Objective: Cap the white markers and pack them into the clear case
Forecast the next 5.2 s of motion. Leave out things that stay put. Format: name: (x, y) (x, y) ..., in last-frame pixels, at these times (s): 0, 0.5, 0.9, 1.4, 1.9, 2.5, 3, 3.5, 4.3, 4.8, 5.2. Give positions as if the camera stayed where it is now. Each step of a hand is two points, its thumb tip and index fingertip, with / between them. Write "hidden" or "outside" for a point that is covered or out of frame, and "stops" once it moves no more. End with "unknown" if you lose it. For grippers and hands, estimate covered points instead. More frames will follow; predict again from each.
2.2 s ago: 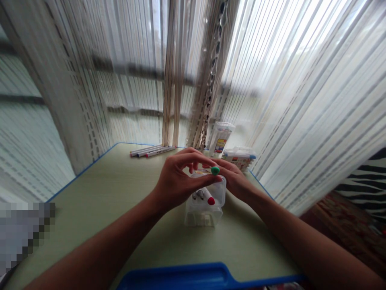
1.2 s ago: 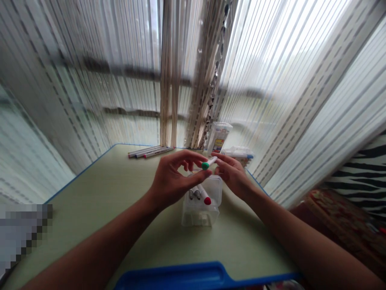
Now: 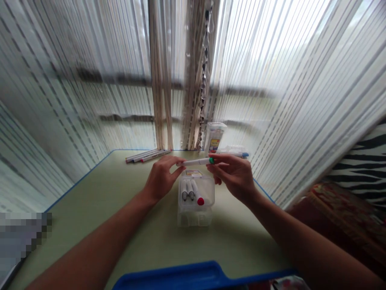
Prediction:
white marker with green cap: (198, 162) (195, 164) (197, 168) (198, 168) (203, 161) (200, 157) (200, 153) (200, 155) (303, 218) (224, 217) (211, 207)
left hand: (184, 167)/(186, 163) (184, 165)/(183, 163) (184, 165)/(181, 166) (183, 165)/(181, 165) (183, 163)/(182, 162) (186, 165)/(185, 158) (182, 160)/(182, 154) (178, 157)/(179, 149) (171, 157)/(176, 153) (178, 160)/(183, 160) (179, 162)/(185, 165)
right hand: (208, 169)/(208, 157) (208, 176)/(204, 160) (205, 180)/(204, 165) (206, 179)/(207, 166) (213, 166)/(216, 159) (220, 153)/(220, 150) (221, 155)/(221, 148) (218, 163)/(218, 155) (369, 264)/outside (247, 242)/(245, 238) (219, 224)/(216, 218)

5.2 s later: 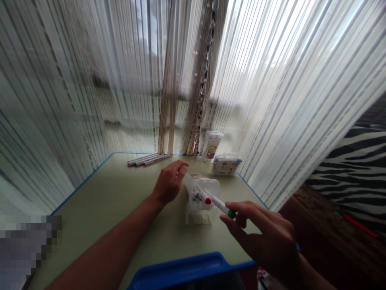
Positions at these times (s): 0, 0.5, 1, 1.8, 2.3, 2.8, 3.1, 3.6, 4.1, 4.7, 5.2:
white marker with green cap: (218, 204) (211, 197) stops
white marker with pink cap: (157, 160) (157, 160) (157, 160) (157, 162) (157, 162) (174, 161) (203, 158) (202, 163) stops
left hand: (186, 167)/(190, 169) (186, 167)/(189, 169) (185, 167)/(188, 169) (157, 165)/(157, 159) (155, 168)/(153, 166) (164, 164)/(164, 164) (186, 162)/(188, 160) (185, 161)/(187, 160) (190, 164)/(191, 163) (192, 165)/(191, 163) (184, 160)/(189, 159)
right hand: (227, 216)/(225, 212) (215, 207)/(218, 205) (212, 206)/(214, 202) (214, 161)/(212, 165) (214, 164)/(211, 168) (213, 163)/(210, 169) (218, 161)/(214, 153) (215, 164)/(213, 162) (215, 164)/(213, 162) (214, 165)/(213, 163) (219, 160)/(214, 158)

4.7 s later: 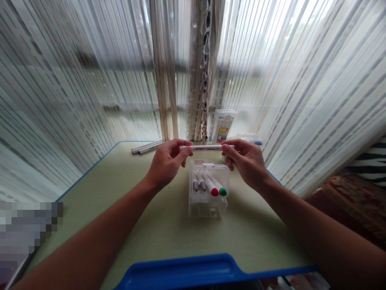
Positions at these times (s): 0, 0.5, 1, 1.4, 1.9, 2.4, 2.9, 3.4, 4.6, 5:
left hand: (194, 149)/(193, 147) (184, 143)/(191, 143) (188, 144)/(192, 144) (198, 152)/(192, 147) (196, 149)/(191, 146) (186, 140)/(190, 143) (196, 150)/(192, 149) (196, 152)/(193, 151) (189, 146)/(190, 143) (198, 153)/(191, 152)
right hand: (222, 148)/(221, 147) (229, 141)/(223, 140) (230, 141)/(224, 140) (220, 150)/(221, 144) (223, 146)/(221, 145) (230, 139)/(222, 141) (223, 146)/(222, 145) (219, 151)/(222, 150) (227, 142)/(223, 142) (220, 150)/(222, 149)

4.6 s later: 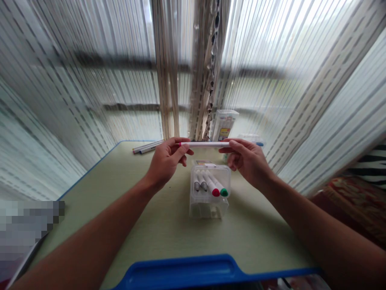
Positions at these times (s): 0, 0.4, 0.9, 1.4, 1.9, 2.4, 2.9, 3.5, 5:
left hand: (191, 146)/(191, 143) (199, 153)/(192, 152) (194, 148)/(193, 148) (187, 143)/(192, 144) (193, 147)/(193, 145) (199, 155)/(193, 153) (194, 149)/(193, 148) (185, 144)/(191, 145) (192, 148)/(193, 148)
right hand: (228, 142)/(224, 143) (222, 150)/(223, 149) (225, 145)/(223, 147) (230, 143)/(223, 142) (226, 144)/(223, 144) (222, 150)/(223, 150) (226, 145)/(224, 146) (233, 146)/(224, 143) (227, 144)/(224, 146)

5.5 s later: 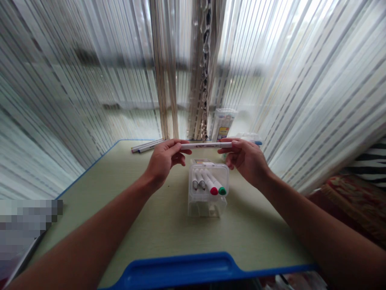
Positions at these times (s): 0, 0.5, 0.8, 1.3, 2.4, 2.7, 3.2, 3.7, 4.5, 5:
white marker with pink cap: (206, 145) (206, 144) (206, 146) (206, 148) (205, 144) (203, 143) (202, 146) (202, 147) (206, 151) (210, 153)
left hand: (184, 145)/(189, 144) (188, 145)/(190, 146) (196, 149)/(192, 149) (195, 149)/(192, 148) (181, 139)/(189, 142) (190, 143)/(190, 140) (198, 148)/(194, 140) (201, 150)/(196, 141) (207, 157)/(202, 147) (210, 161)/(208, 145)
right hand: (231, 143)/(222, 142) (227, 142)/(222, 142) (222, 145)/(221, 146) (221, 147)/(221, 148) (227, 143)/(222, 142) (223, 145)/(221, 144) (213, 157)/(213, 152) (212, 160)/(211, 155) (211, 160)/(209, 156) (211, 163)/(218, 157)

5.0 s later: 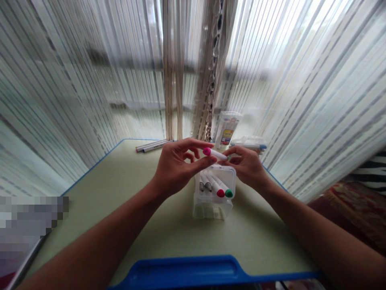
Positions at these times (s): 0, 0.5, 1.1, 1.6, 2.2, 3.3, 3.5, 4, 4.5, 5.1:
white marker with pink cap: (217, 155) (220, 158) (213, 150) (207, 147) (210, 148) (214, 146) (206, 144) (182, 143) (192, 142) (206, 125)
left hand: (218, 163)/(216, 148) (223, 168)/(224, 154) (211, 155)/(207, 141) (198, 142)/(191, 141) (208, 152)/(205, 138) (197, 152)/(195, 147) (195, 152)/(194, 148) (185, 145)/(190, 139) (191, 152)/(195, 148) (195, 149)/(201, 148)
right hand: (216, 165)/(223, 159) (217, 164)/(226, 159) (217, 165)/(227, 159) (218, 161)/(223, 159) (219, 160)/(218, 155) (227, 148)/(230, 143) (207, 149)/(213, 141) (175, 152)/(182, 146) (184, 148)/(191, 139) (210, 110)/(213, 121)

